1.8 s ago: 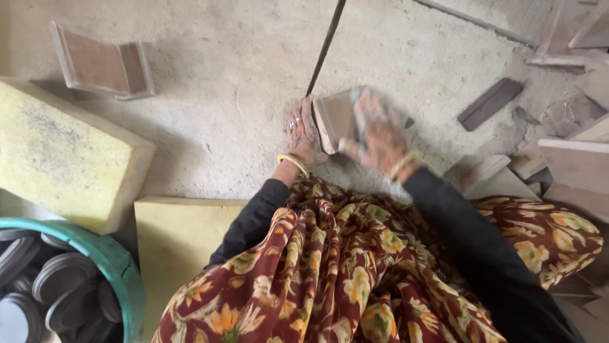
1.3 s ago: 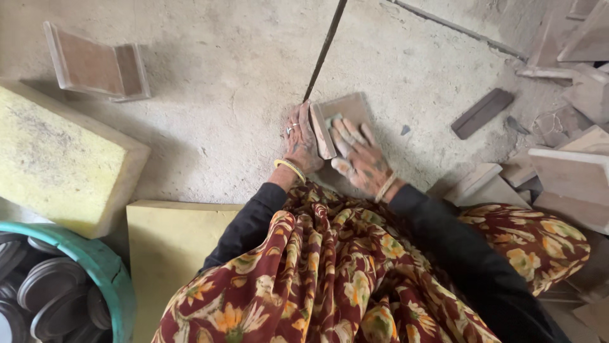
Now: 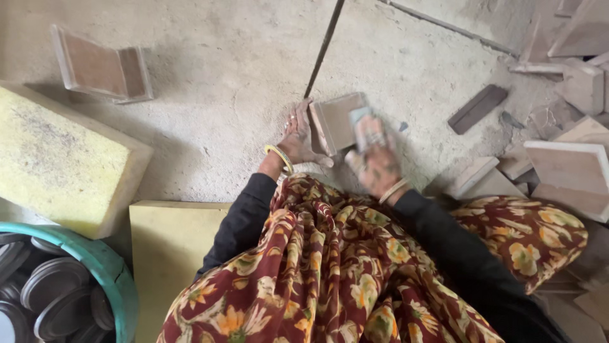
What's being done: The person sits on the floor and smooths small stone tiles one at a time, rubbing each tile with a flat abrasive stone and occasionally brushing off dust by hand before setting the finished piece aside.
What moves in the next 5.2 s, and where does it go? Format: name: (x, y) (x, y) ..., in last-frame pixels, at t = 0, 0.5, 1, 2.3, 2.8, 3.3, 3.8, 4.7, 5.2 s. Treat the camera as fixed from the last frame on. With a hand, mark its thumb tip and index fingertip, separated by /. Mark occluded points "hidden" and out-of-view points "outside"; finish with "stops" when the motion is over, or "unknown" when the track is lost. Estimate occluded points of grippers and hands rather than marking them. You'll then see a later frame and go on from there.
brown house-shaped tile with base: (339, 122) (338, 123) (340, 136) (329, 120) (332, 133) (338, 139) (334, 132) (333, 123) (343, 145)
pale blue-grey abrasive pad: (364, 122) (357, 114) (359, 101) (330, 113) (337, 113) (341, 141) (354, 112) (330, 119) (346, 143)
left hand: (331, 168)/(309, 99) (331, 145)/(319, 103) (345, 164)/(325, 125) (334, 148)/(291, 114) (341, 158)/(303, 123) (345, 163)/(307, 134) (340, 157)/(305, 117) (334, 154)/(297, 111) (338, 158)/(317, 129)
right hand: (348, 155)/(361, 118) (347, 138)/(358, 107) (353, 116)/(362, 108) (356, 124)/(335, 105) (358, 138)/(333, 124) (369, 143)/(341, 132) (369, 135)/(348, 117) (352, 147)/(323, 125) (364, 149)/(353, 137)

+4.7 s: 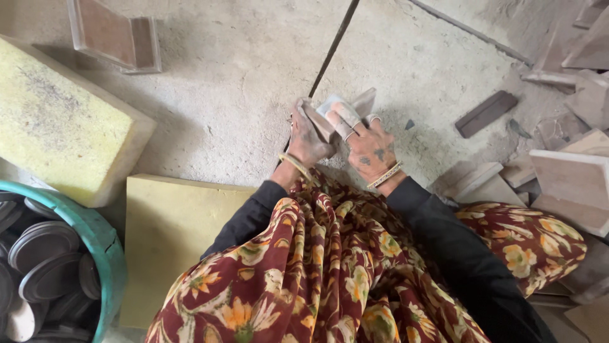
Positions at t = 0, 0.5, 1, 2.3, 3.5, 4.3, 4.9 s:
brown house-shaped tile with base: (341, 116) (348, 140) (353, 145) (337, 134) (334, 116) (332, 109) (310, 107)
pale blue-grey abrasive pad: (338, 111) (352, 138) (379, 136) (373, 124) (374, 95) (361, 108) (317, 103)
left hand: (338, 148)/(305, 101) (342, 153)/(324, 121) (347, 163)/(341, 138) (332, 153)/(306, 115) (331, 147)/(301, 98) (311, 102)/(304, 94) (305, 129)/(287, 83)
right hand: (357, 142)/(331, 117) (369, 146)/(359, 132) (389, 162)/(377, 146) (355, 158)/(369, 123) (362, 125)/(378, 96) (350, 134)/(367, 98) (319, 142)/(322, 96)

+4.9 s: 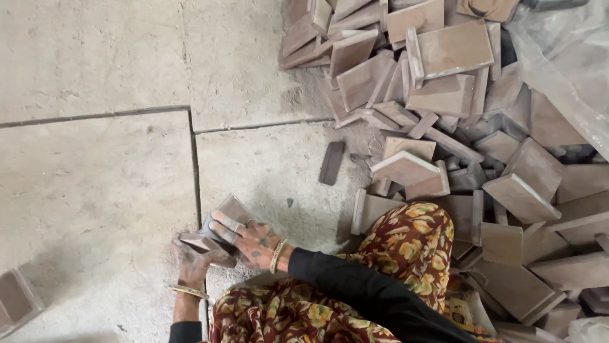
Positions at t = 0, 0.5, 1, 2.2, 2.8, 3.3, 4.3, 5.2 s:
brown house-shaped tile with base: (219, 234) (220, 238) (222, 235) (230, 255) (222, 246) (223, 246) (224, 238) (219, 235)
pale blue-grey abrasive pad: (220, 229) (228, 220) (241, 199) (237, 236) (241, 215) (232, 216) (231, 232) (206, 254)
left hand: (224, 255)/(188, 230) (233, 256)/(189, 236) (236, 256)/(190, 237) (241, 258)/(195, 247) (238, 257)/(196, 241) (229, 250)/(217, 240) (249, 256)/(199, 216) (248, 263)/(202, 214)
right hand: (244, 256)/(219, 223) (252, 248)/(228, 214) (254, 229)/(244, 201) (260, 237)/(243, 223) (248, 228)/(238, 202) (250, 238)/(235, 210) (233, 252)/(225, 217) (208, 278)/(208, 236)

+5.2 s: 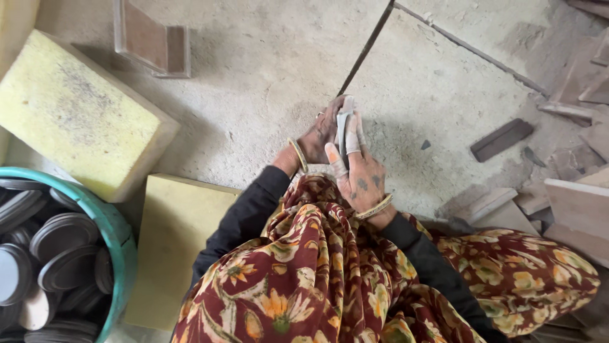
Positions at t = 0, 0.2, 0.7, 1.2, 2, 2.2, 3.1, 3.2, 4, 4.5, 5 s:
brown house-shaped tile with base: (345, 126) (343, 123) (341, 124) (344, 120) (339, 121) (344, 127) (330, 143) (333, 137) (321, 127) (340, 134) (333, 124)
pale blue-grey abrasive pad: (344, 135) (340, 142) (342, 146) (343, 142) (335, 123) (377, 164) (351, 152) (349, 145) (352, 137) (374, 149) (402, 147)
left hand: (346, 167)/(350, 97) (360, 148)/(326, 95) (345, 146)/(326, 102) (364, 151)/(328, 100) (355, 141)/(338, 112) (366, 152)/(320, 107) (337, 151)/(333, 127) (339, 143)/(335, 128) (315, 116)/(317, 116) (333, 139)/(326, 110) (328, 131)/(312, 112)
right hand: (331, 155)/(355, 121) (334, 162)/(349, 130) (340, 166)/(350, 132) (341, 164)/(349, 131) (334, 150)/(324, 136) (376, 177)/(385, 155) (358, 173)/(348, 153) (346, 165)/(349, 139) (359, 151)/(349, 137) (378, 161)/(369, 146) (414, 161)/(409, 146)

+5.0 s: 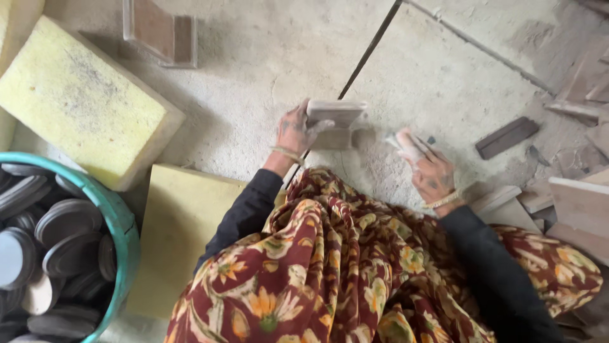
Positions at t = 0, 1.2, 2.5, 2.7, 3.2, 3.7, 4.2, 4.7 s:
brown house-shaped tile with base: (335, 120) (346, 134) (359, 119) (360, 119) (355, 124) (352, 126) (350, 123) (354, 117)
pale blue-grey abrasive pad: (403, 145) (365, 111) (347, 100) (356, 135) (360, 143) (353, 99) (351, 95) (348, 128)
left hand: (329, 126)/(314, 107) (345, 133)/(338, 121) (333, 113)/(345, 109) (349, 112)/(350, 101) (334, 122)/(338, 107) (338, 115)/(338, 106) (332, 109)/(335, 103) (318, 105)/(336, 100)
right hand: (416, 159)/(411, 143) (377, 137)/(372, 124) (344, 123)/(351, 91) (349, 140)/(361, 115) (347, 169)/(367, 134) (363, 128)/(358, 97) (359, 117)/(354, 96) (344, 142)/(345, 135)

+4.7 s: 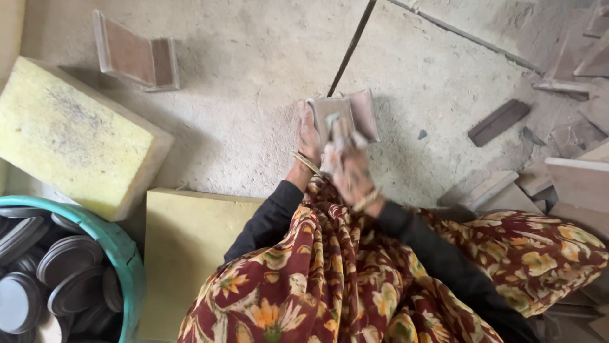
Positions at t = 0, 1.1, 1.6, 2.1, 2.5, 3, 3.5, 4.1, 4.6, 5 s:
brown house-shaped tile with base: (343, 116) (344, 120) (343, 120) (346, 120) (356, 117) (358, 118) (359, 120) (326, 129) stops
pale blue-grey abrasive pad: (336, 129) (330, 129) (333, 102) (371, 145) (368, 131) (370, 112) (364, 109) (383, 179) (357, 126) (353, 93)
left hand: (305, 109)/(323, 101) (302, 110)/(329, 102) (310, 112)/(329, 110) (338, 116)/(332, 98) (361, 115)/(346, 93) (365, 116)/(351, 95) (364, 120)/(350, 98) (315, 125)/(305, 105) (328, 123)/(299, 114) (324, 117)/(296, 108)
right hand: (333, 143)/(335, 136) (327, 152)/(337, 114) (328, 134)/(333, 104) (372, 159)/(382, 137) (375, 146)/(386, 132) (367, 126)/(375, 125) (366, 123)/(379, 126) (379, 181)/(387, 181) (362, 129)/(373, 120) (361, 105)/(369, 87)

